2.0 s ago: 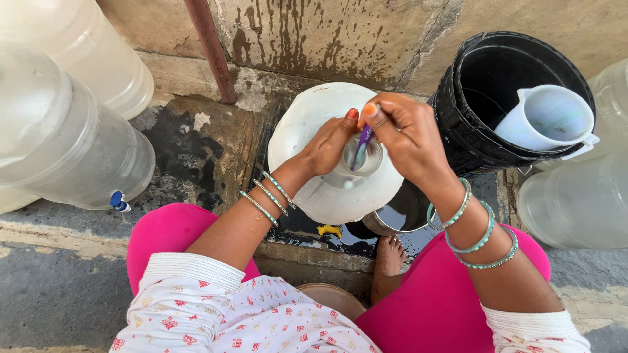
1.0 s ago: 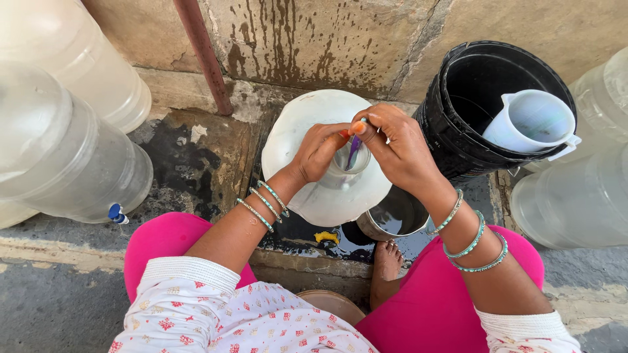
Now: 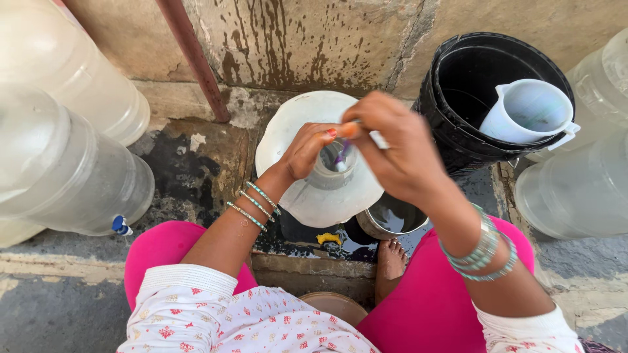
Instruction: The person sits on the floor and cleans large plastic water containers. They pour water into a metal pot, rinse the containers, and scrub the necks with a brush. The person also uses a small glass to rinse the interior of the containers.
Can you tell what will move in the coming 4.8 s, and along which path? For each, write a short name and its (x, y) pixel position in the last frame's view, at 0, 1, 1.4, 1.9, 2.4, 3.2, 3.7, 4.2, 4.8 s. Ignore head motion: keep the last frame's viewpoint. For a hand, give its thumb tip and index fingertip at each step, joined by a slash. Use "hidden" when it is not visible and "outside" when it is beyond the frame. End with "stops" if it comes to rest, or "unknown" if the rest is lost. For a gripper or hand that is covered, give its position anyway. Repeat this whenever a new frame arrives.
purple toothbrush: (346, 146) (359, 157) (345, 139) (334, 139) (327, 138) (340, 129) (347, 129) (344, 138) (344, 140)
left hand: (327, 135)/(347, 133) (327, 138)/(345, 147) (355, 160)/(328, 113) (338, 173)/(350, 127) (315, 184)/(318, 102) (330, 186)/(324, 118) (320, 196)/(327, 115) (323, 197)/(336, 122) (320, 192)/(338, 124)
right hand: (350, 131)/(351, 129) (360, 143)/(365, 141) (345, 126)/(348, 123) (346, 150)/(336, 131) (333, 143)/(328, 132) (340, 119)/(343, 116) (344, 111)/(343, 116) (345, 120)/(348, 122) (345, 125)/(348, 127)

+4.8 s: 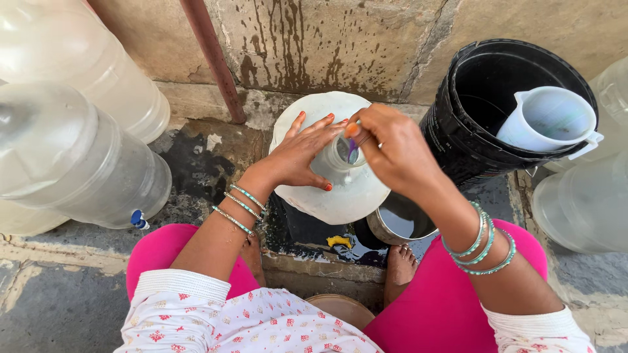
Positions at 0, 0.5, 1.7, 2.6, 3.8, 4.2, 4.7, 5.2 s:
purple toothbrush: (352, 144) (354, 146) (368, 137) (359, 153) (371, 153) (357, 164) (369, 168) (365, 154)
left hand: (328, 195)/(348, 128) (330, 195)/(351, 131) (328, 201)/(350, 135) (346, 201)/(361, 136) (341, 192)/(357, 133) (340, 194)/(363, 136) (341, 198)/(365, 139) (348, 189)/(359, 138)
right hand: (354, 129)/(357, 131) (354, 130)/(359, 131) (381, 116)/(370, 130) (363, 139)/(362, 141) (376, 139)/(375, 139) (360, 156)/(360, 151) (373, 158)/(374, 156) (373, 139)/(368, 144)

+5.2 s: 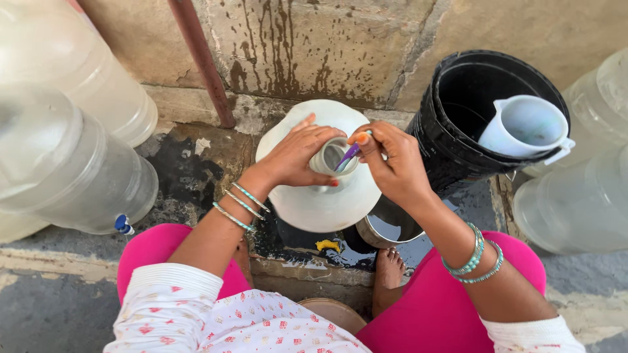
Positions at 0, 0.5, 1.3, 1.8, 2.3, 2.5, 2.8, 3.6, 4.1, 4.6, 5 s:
purple toothbrush: (351, 153) (348, 179) (353, 142) (353, 157) (347, 138) (341, 137) (344, 140) (347, 143) (353, 142) (351, 146) (379, 144)
large translucent plastic water container: (321, 168) (328, 181) (326, 167) (328, 171) (330, 168) (327, 166) (328, 165) (328, 167) (326, 167) (328, 172) (331, 169)
left hand: (335, 188)/(345, 137) (333, 205)/(352, 177) (335, 193)/(346, 128) (341, 207)/(350, 132) (345, 196)/(352, 127) (336, 197)/(349, 127) (333, 191)/(346, 122) (335, 188)/(342, 124) (333, 188)/(337, 124) (338, 192)/(346, 128) (334, 191)/(344, 132)
right hand: (359, 138)/(354, 142) (346, 169)/(348, 163) (373, 110)/(360, 127) (349, 144)/(348, 141) (348, 111)/(346, 126) (345, 131)/(345, 130) (347, 125)/(346, 129) (349, 117)/(350, 118) (357, 126)/(357, 125) (355, 126)/(354, 123) (398, 118)/(395, 130)

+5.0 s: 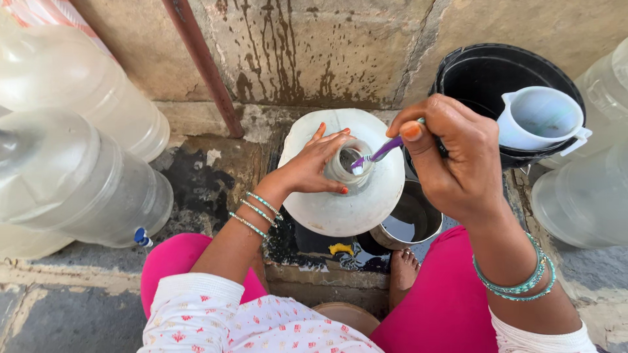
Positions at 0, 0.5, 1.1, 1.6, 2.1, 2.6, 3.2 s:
purple toothbrush: (387, 148) (394, 152) (362, 156) (393, 149) (388, 143) (355, 145) (349, 127)
large translucent plastic water container: (341, 174) (341, 175) (335, 174) (337, 172) (330, 167) (327, 164) (320, 163)
left hand: (344, 196)/(353, 137) (346, 196)/(356, 141) (346, 186)/(355, 134) (343, 197)/(357, 141) (350, 193)/(355, 134) (368, 154)/(366, 143) (353, 137)/(364, 130)
right hand: (404, 122)/(402, 134) (424, 126)/(427, 141) (364, 138)/(369, 143) (413, 116)/(409, 128) (414, 121)/(410, 133) (353, 137)/(353, 125) (446, 245)/(430, 242)

